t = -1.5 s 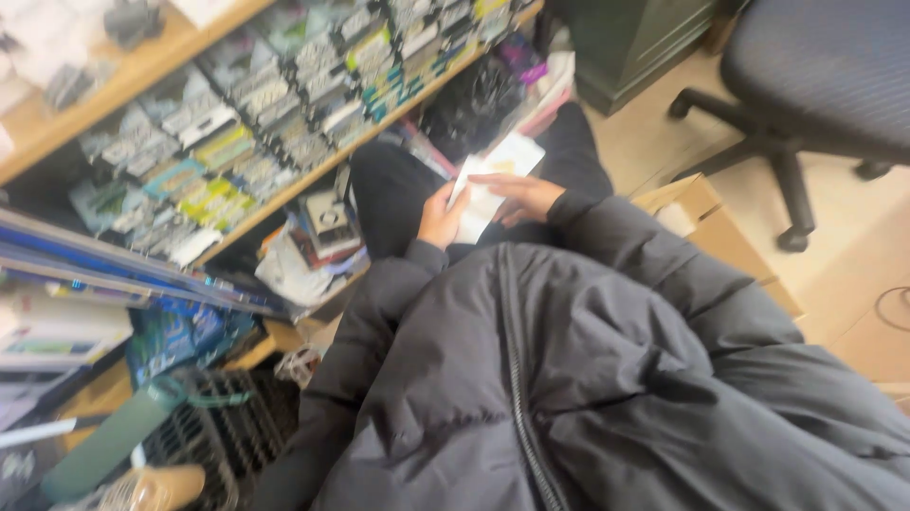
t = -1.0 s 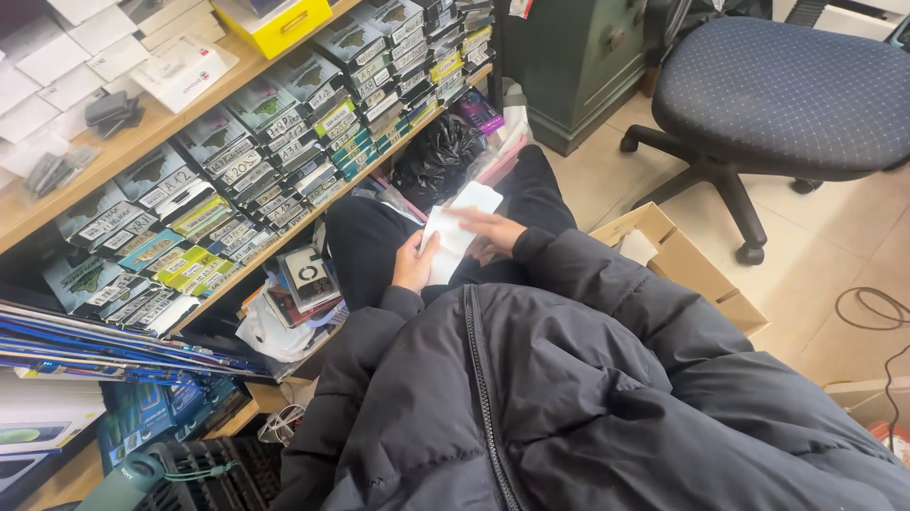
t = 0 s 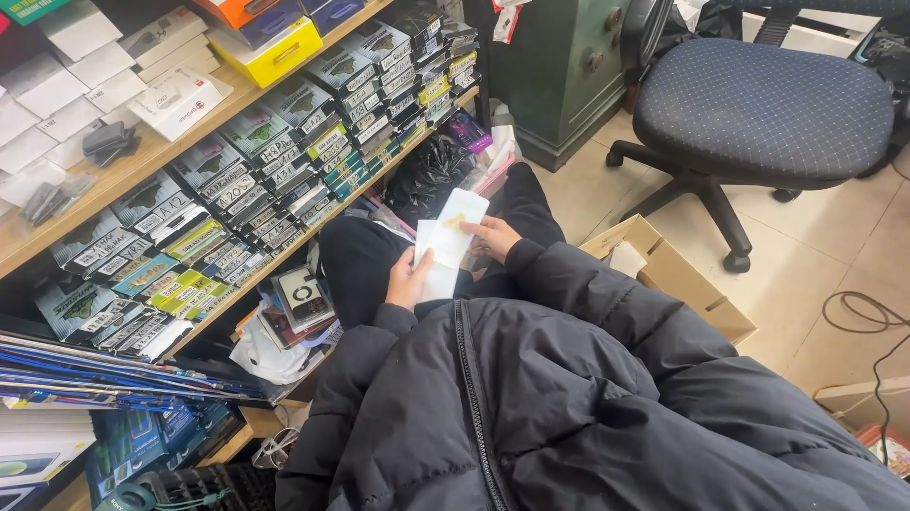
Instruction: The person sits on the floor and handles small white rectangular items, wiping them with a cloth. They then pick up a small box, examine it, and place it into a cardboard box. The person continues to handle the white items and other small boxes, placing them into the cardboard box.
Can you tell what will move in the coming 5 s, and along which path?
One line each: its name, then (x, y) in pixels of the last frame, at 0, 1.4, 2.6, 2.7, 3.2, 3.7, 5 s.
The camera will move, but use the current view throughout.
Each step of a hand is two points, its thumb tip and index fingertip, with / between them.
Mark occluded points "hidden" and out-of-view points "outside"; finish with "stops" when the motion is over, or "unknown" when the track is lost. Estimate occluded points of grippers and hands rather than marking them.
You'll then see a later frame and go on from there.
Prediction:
screen protector with yellow logo: (458, 227) (472, 200) (457, 233) (457, 232) (457, 226) hidden hidden
white foam sleeve: (435, 264) (444, 274) (446, 281) (446, 281) (442, 276) (439, 267) (631, 260)
left hand: (433, 251)/(431, 250) (438, 256)/(443, 261) (437, 254)/(442, 260) (436, 254)/(442, 260) (441, 253)/(444, 258) (438, 253)/(439, 256) (457, 234)/(467, 243)
right hand: (457, 223)/(462, 217) (479, 201)/(482, 200) (464, 220)/(466, 203) (466, 220)/(468, 201) (467, 216)/(471, 197) (454, 234)/(447, 220) (657, 244)/(662, 238)

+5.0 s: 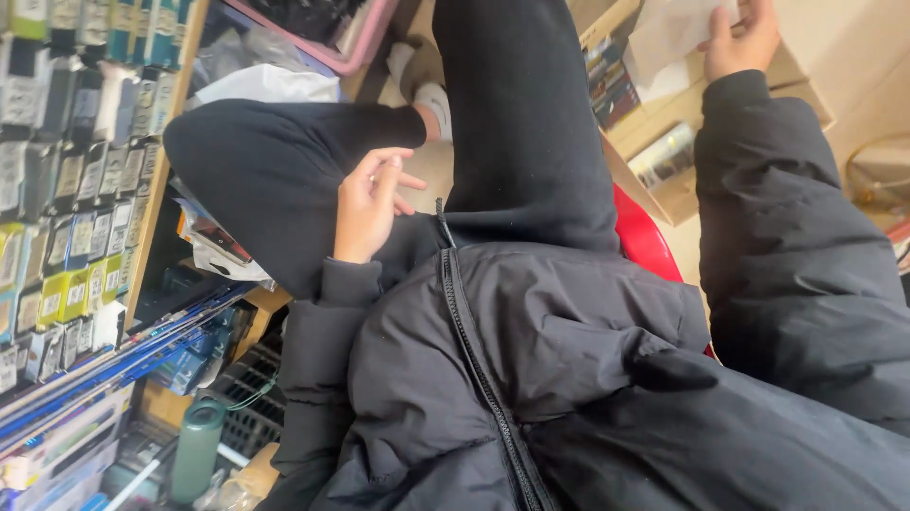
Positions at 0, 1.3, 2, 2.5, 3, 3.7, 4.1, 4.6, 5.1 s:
stack of white foam sleeves: hidden (686, 47) (424, 71) (416, 84) (342, 64) (333, 74) (259, 79) (164, 108) (168, 102)
blue Airbag box: (611, 82) (611, 82) (611, 82) (611, 82) (611, 82) (633, 62) outside (327, 97) (328, 110)
left hand: (393, 160)/(413, 159) (421, 97)/(439, 107) (409, 93)/(422, 86) (392, 86)/(427, 26) (314, 55)/(336, 14) (298, 41)/(329, 30) (218, 55)/(274, 33) (119, 101)/(159, 53) (129, 93)/(160, 50)
right hand: (724, 6)/outside (670, 44)/(707, 28) (430, 34)/outside (604, 74)/(628, 51) (592, 81)/(607, 54) (609, 86)/(654, 47) (540, 6)/outside (340, 163)/(296, 49) (341, 171)/(305, 65)

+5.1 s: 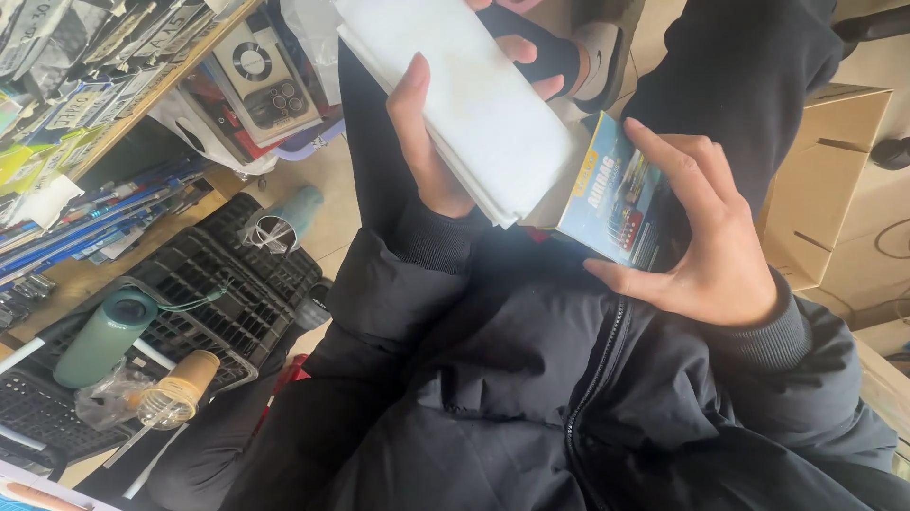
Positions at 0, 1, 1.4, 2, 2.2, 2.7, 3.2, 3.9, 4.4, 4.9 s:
stack of white foam sleeves: (462, 99) (628, 88) hidden hidden hidden hidden hidden hidden hidden hidden
blue Airbag box: (620, 194) (666, 151) (660, 142) (660, 141) (660, 142) (657, 140) (688, 87) (851, 206) (710, 226) (689, 220)
left hand: (423, 63)/(488, 10) (569, 99)/(616, 13) (605, 123)/(662, 59) (603, 118)/(653, 32) (616, 117)/(661, 53) (619, 124)/(658, 62) (595, 105)/(575, 30) (784, 227)/(876, 204) (802, 223)/(865, 210) (795, 222)/(870, 207)
right hand: (590, 265)/(632, 130) (597, 195)/(746, 80) (590, 175)/(733, 82) (589, 177)/(733, 78) (590, 182)/(732, 83) (591, 177)/(729, 82) outside/(907, 101) (871, 199)/(879, 173) (711, 224)/(719, 224) (686, 233)/(733, 210)

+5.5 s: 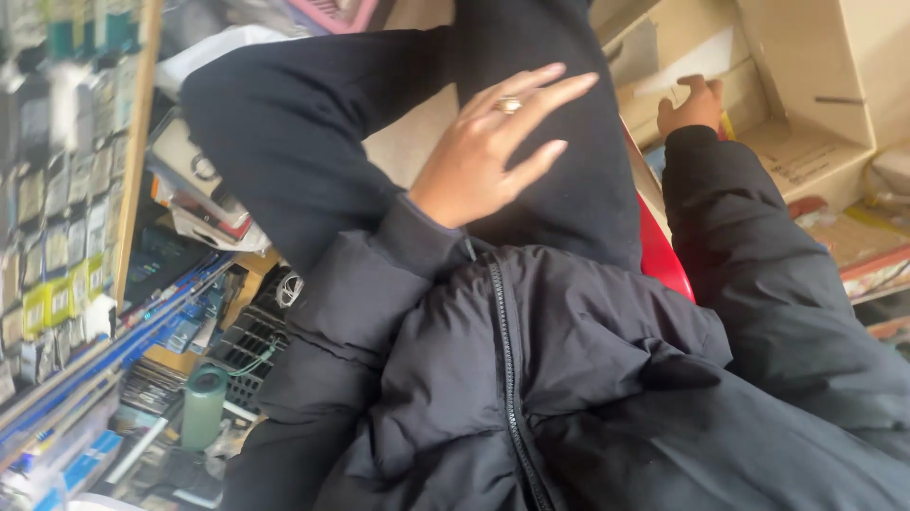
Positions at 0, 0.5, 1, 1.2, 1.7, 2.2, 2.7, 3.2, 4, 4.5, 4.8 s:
black and silver screen protector box: hidden hidden outside outside outside outside (415, 255) (406, 226) (411, 219) (416, 221) (410, 237)
left hand: (552, 139)/(578, 86) (297, 254)/(238, 213) (261, 386)/(238, 299) (76, 391)/(93, 374) outside outside/(157, 494) (387, 287)/(403, 256) (379, 278)/(399, 262) (377, 271)/(399, 246) (385, 262)/(357, 228) (390, 251)/(338, 215)
right hand: (669, 101)/(674, 85) outside (450, 68)/(440, 51) (424, 198)/(412, 172) (436, 225)/(431, 202) (386, 329)/(371, 298) (398, 246)/(389, 189) (402, 205)/(410, 164) (405, 207)/(417, 151) (409, 229)/(422, 175) (392, 299)/(395, 222)

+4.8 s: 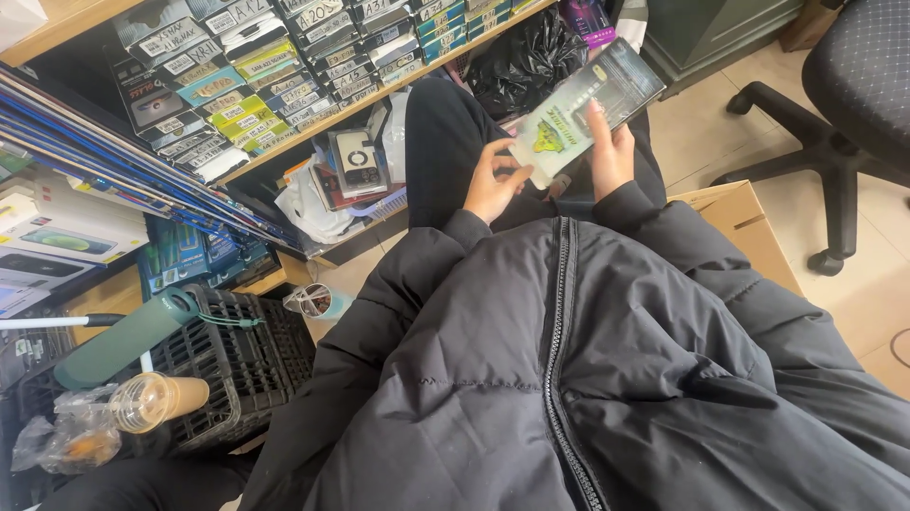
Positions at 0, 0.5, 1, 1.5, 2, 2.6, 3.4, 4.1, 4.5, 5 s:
black and silver screen protector box: (587, 111) (575, 108) (578, 112) (575, 116) (599, 110) (672, 95) (686, 274) (671, 260) (682, 221) (694, 225)
stack of gray-white screen protectors: hidden hidden hidden hidden hidden (538, 143) (525, 160) (549, 180) (551, 179) (543, 182)
left hand: (532, 168)/(510, 142) (507, 146)/(530, 155) (522, 141)/(535, 150) (521, 147)/(546, 162) (535, 157)/(547, 155) (522, 148)/(525, 139) (523, 135)/(525, 145) (572, 155)/(551, 167) (568, 155)/(551, 166) (559, 158)/(546, 168)
right hand: (587, 100)/(587, 97) (570, 117)/(574, 102) (563, 120)/(574, 92) (533, 150)/(546, 120) (584, 112)/(596, 90) (676, 81)/(668, 86) (673, 277)/(676, 261) (671, 254)/(670, 265) (697, 222)/(691, 232) (686, 232)/(717, 242)

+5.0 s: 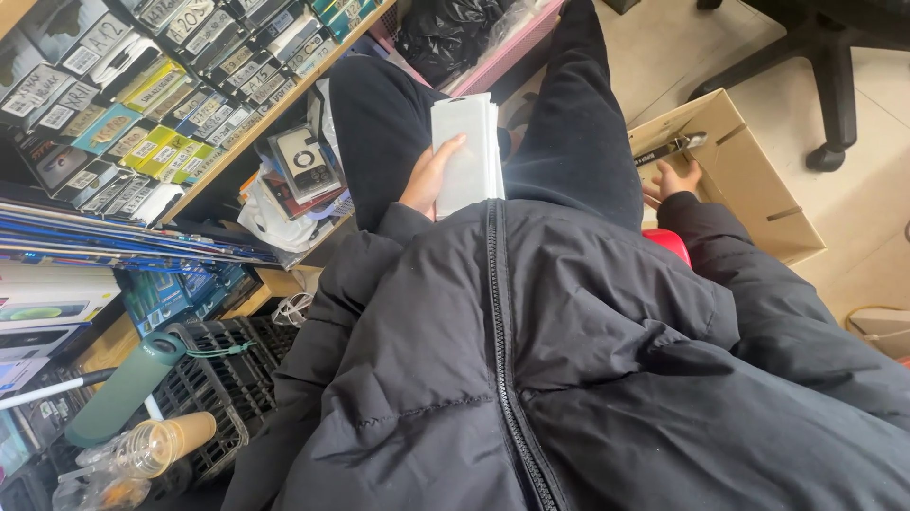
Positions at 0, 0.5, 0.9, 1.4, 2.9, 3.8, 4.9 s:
black and silver screen protector box: (668, 149) (664, 171) (652, 193) (659, 204) (665, 232) (684, 200) hidden
left hand: (473, 124)/(470, 136) (472, 124)/(467, 135) (473, 124)/(466, 135) (479, 126)/(471, 138) (475, 136)/(462, 146) (467, 140)/(463, 146) (448, 136)/(485, 142)
right hand: (659, 159)/(695, 162) (668, 164)/(704, 150) (657, 183)/(675, 176) (680, 233)/(687, 235) (688, 234)/(695, 226) (701, 222)/(705, 205) (680, 123)/(677, 118)

